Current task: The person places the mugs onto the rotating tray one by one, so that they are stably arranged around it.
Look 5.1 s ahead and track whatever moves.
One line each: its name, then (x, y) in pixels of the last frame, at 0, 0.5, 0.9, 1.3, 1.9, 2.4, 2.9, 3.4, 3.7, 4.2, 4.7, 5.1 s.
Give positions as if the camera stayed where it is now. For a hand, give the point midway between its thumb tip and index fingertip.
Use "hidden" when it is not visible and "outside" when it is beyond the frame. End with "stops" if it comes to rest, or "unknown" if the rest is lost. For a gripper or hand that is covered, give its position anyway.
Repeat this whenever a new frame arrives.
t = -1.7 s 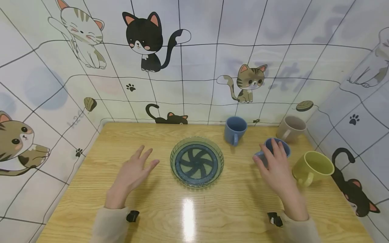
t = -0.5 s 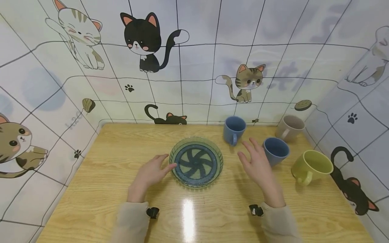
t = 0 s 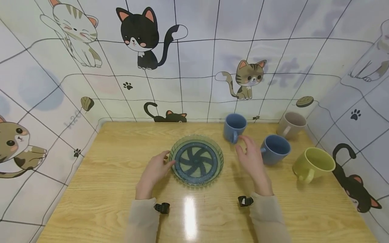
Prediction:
blue mug: (235, 127) (235, 127) (235, 127) (235, 127) (234, 127) (234, 125) (221, 124) (207, 129) (203, 130) (198, 133) (196, 136) (196, 137)
right hand: (240, 141) (240, 137) (239, 136) (236, 138) (236, 139) (237, 138) (231, 139) (221, 141) (218, 141) (215, 140) stops

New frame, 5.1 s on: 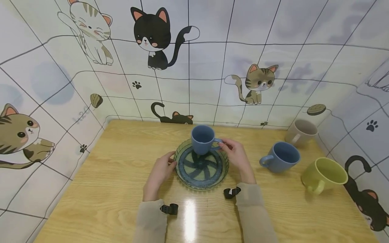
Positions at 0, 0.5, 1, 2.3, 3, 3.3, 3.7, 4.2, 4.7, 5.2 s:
blue mug: (283, 157) (283, 157) (283, 157) (283, 157) (283, 157) (283, 157) (284, 156) (284, 156) (284, 155) (270, 145)
right hand: (221, 142) (222, 141) (224, 140) (244, 146) (263, 156) (269, 160) (262, 161) (266, 164) (275, 165) (268, 159)

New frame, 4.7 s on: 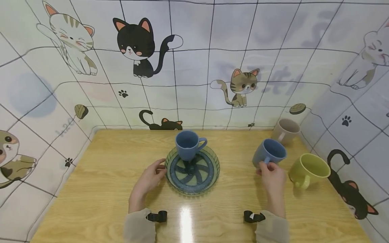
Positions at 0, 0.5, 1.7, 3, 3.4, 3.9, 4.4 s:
blue mug: (270, 153) (256, 145) (209, 144) (206, 150) stops
right hand: (262, 164) (256, 159) (223, 160) (222, 158) stops

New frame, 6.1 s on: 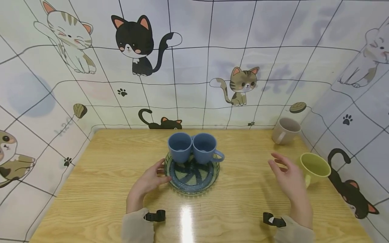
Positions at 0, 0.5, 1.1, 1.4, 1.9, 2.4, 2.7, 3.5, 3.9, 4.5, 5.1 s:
blue mug: (181, 147) (181, 147) (181, 147) (181, 147) (181, 147) (181, 147) (181, 147) (178, 149) (177, 150) (177, 150) (175, 153)
yellow-green mug: (313, 168) (313, 168) (313, 168) (313, 168) (311, 170) (311, 170) (311, 170) (307, 169) (305, 168) (290, 161) (272, 155)
right hand: (273, 157) (291, 165) (314, 170) (316, 176) (311, 181) (307, 183) (308, 183) (311, 181) (311, 179) (296, 175) (278, 169)

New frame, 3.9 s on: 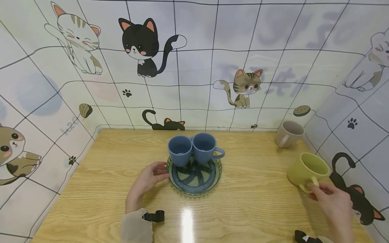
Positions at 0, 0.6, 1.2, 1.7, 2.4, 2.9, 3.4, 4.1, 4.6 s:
blue mug: (180, 151) (180, 151) (178, 153) (177, 156) (177, 158) (177, 159) (177, 163) (178, 166) (179, 166)
blue mug: (204, 147) (203, 147) (201, 146) (197, 145) (196, 145) (194, 145) (190, 144) (188, 144) (186, 144)
yellow-green mug: (309, 170) (294, 163) (275, 157) (255, 155) (243, 154) (235, 152) (226, 150) (217, 148) (212, 149)
right hand: (315, 183) (300, 178) (281, 172) (261, 171) (248, 169) (241, 168) (232, 166) (222, 162) (218, 162)

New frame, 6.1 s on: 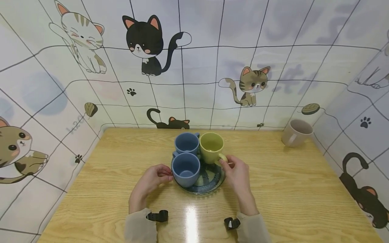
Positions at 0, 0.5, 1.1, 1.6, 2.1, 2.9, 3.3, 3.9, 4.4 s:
left hand: (175, 176) (175, 175) (174, 173) (174, 171) stops
right hand: (223, 160) (226, 157) (241, 152) (261, 148) (280, 144) (293, 140) (289, 139) (293, 140) (293, 144)

